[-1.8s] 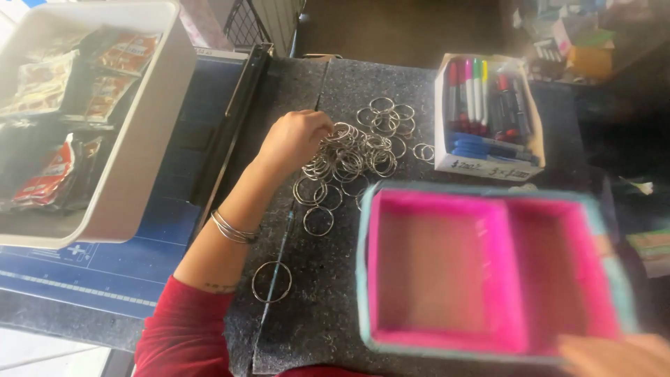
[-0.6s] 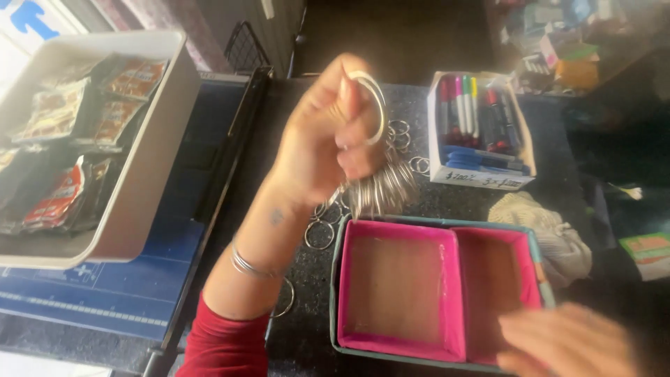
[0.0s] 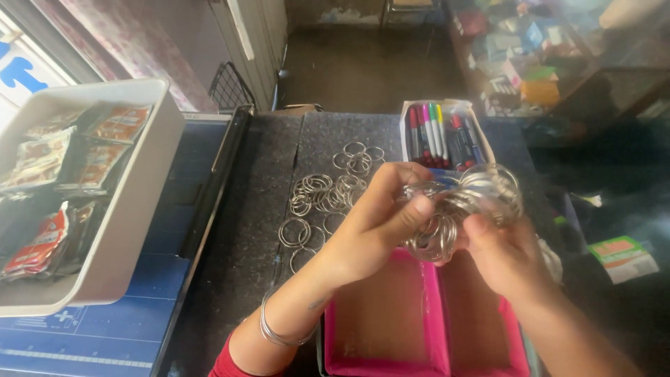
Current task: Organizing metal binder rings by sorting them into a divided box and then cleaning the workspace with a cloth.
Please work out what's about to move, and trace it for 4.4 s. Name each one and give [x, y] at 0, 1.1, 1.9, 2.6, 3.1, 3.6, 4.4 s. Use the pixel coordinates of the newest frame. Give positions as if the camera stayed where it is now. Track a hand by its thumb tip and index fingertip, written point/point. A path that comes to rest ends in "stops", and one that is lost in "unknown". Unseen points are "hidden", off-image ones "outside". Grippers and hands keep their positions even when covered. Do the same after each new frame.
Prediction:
large bunch of metal binder rings: [455, 209] [459, 208] [452, 217] [428, 204] [434, 257] [420, 270] [400, 271]
left hand: [424, 203]/[425, 192] [411, 217]/[404, 199] [415, 202]/[412, 200] [388, 178]/[397, 176] [421, 234]/[434, 231] [399, 284]/[376, 272] [408, 307]/[403, 243]
right hand: [469, 218]/[452, 181] [495, 224]/[497, 171] [497, 205]/[490, 202] [461, 228]/[459, 175] [456, 255]/[441, 230] [431, 260]/[442, 260] [420, 261]/[416, 266]

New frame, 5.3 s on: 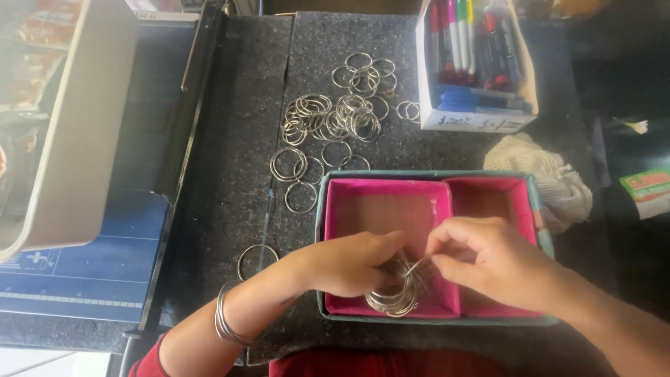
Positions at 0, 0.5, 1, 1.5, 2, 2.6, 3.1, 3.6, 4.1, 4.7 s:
large bunch of metal binder rings: [398, 288] [411, 292] [411, 291] [412, 291] [406, 293] [400, 288] stops
single large metal binder ring: [259, 265] [259, 265] [259, 265] [259, 265] [259, 265] [260, 268] [242, 217] [245, 202] [248, 185] [248, 185]
bunch of small metal binder rings: [307, 116] [307, 116] [307, 116] [307, 116] [307, 116] [307, 116] [307, 116] [309, 116] [383, 137] [394, 117]
left hand: [389, 275]/[410, 264] [403, 281]/[419, 265] [378, 274]/[389, 266] [394, 311]/[382, 276] [380, 309]/[386, 285] [252, 271]/[248, 252] [220, 204]/[228, 208] [300, 99]/[303, 100] [372, 77]/[374, 91] [373, 85]/[386, 91]
right hand: [433, 265]/[432, 261] [436, 255]/[427, 250] [430, 246]/[415, 247] [423, 272]/[413, 258] [410, 290]/[397, 263] [416, 310]/[389, 278] [439, 277]/[415, 244] [471, 272]/[448, 234] [405, 170]/[398, 112] [415, 142]/[402, 130]

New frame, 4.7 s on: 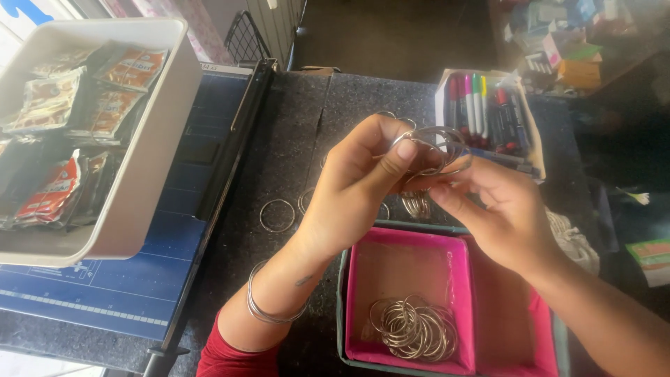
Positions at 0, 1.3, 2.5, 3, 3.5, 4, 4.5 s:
bunch of small metal binder rings: [424, 173] [413, 184] [495, 242] [498, 350] [496, 346] [494, 342] [491, 337]
left hand: [409, 146]/[418, 151] [412, 157]/[402, 157] [472, 227]/[440, 237] [435, 213]/[427, 216] [301, 181]/[315, 190] [314, 212]/[309, 214] [378, 178]/[384, 178]
right hand: [436, 192]/[425, 181] [445, 183]/[428, 178] [486, 240]/[466, 217] [485, 350]/[478, 351] [498, 359]/[494, 347] [503, 363]/[492, 329] [475, 289]/[459, 257]

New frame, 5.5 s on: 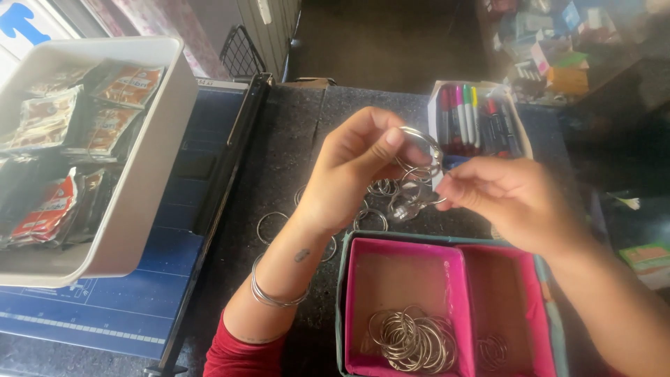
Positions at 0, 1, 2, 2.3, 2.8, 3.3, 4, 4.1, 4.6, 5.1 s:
bunch of medium metal binder rings: [417, 178] [459, 176] [443, 184] [447, 192] [444, 206] [372, 329] [365, 340] [364, 341] [367, 336] [367, 336]
bunch of medium metal binder rings: [354, 180] [354, 180] [354, 180] [354, 180] [354, 180] [354, 180] [354, 180] [354, 180] [368, 182] [367, 173]
left hand: [400, 134]/[403, 140] [448, 177]/[452, 171] [439, 170]/[441, 178] [439, 191]/[454, 191] [448, 212]/[424, 214] [399, 242]/[392, 214] [338, 176]/[325, 162] [341, 167]/[326, 159] [351, 185]/[362, 178] [368, 150]/[375, 138]
right hand: [445, 188]/[439, 192] [516, 158]/[508, 187] [458, 191]/[455, 175] [462, 191]/[459, 185] [445, 212]/[446, 184] [370, 323]/[393, 332] [366, 363]/[374, 334] [371, 367]/[375, 333] [440, 256]/[429, 230] [483, 225]/[470, 210]

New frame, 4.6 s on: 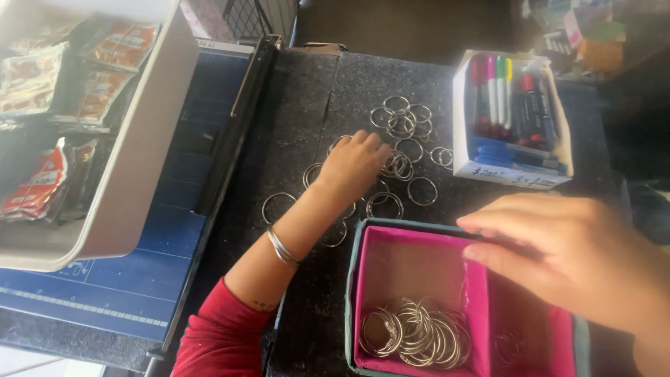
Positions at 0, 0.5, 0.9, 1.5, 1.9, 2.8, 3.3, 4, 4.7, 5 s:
bunch of medium metal binder rings: [385, 163] [392, 158] [438, 179] [474, 178] [479, 160] [463, 158] [410, 257] [383, 284] stops
small cluster of linked metal rings: hidden hidden hidden hidden hidden hidden hidden [390, 164] [399, 157] [412, 143]
left hand: [366, 166]/[379, 158] [394, 132]/[403, 118] [446, 118]/[433, 125] [455, 150]/[437, 140] [456, 163]/[463, 154] [461, 153]/[447, 160] [411, 186]/[389, 172] [321, 122]/[308, 141] [358, 161]/[348, 158] [389, 112]/[374, 131]
right hand: [473, 258]/[461, 227] [523, 224]/[508, 205] [446, 195]/[433, 168] [503, 146]/[493, 149] [519, 132]/[515, 146] [473, 171]/[463, 134] [418, 256]/[398, 229] [380, 286]/[396, 278] [403, 175]/[415, 174] [439, 130]/[439, 139]

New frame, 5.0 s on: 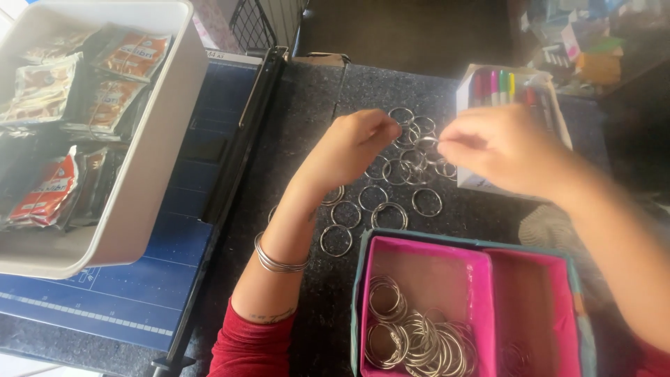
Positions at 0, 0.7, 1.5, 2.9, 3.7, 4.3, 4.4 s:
small cluster of linked metal rings: [419, 159] [466, 176] [453, 164] [540, 365] hidden hidden hidden
left hand: [395, 128]/[380, 146] [437, 128]/[463, 166] [436, 169]/[449, 163] [446, 257]/[444, 194] [373, 232]/[375, 187] [361, 169]/[360, 164] [351, 162]/[347, 160]
right hand: [444, 147]/[444, 155] [495, 153]/[492, 157] [458, 178]/[458, 146] [546, 362]/[538, 368] [432, 240]/[427, 207] [411, 214]/[410, 194] [409, 216]/[407, 198]

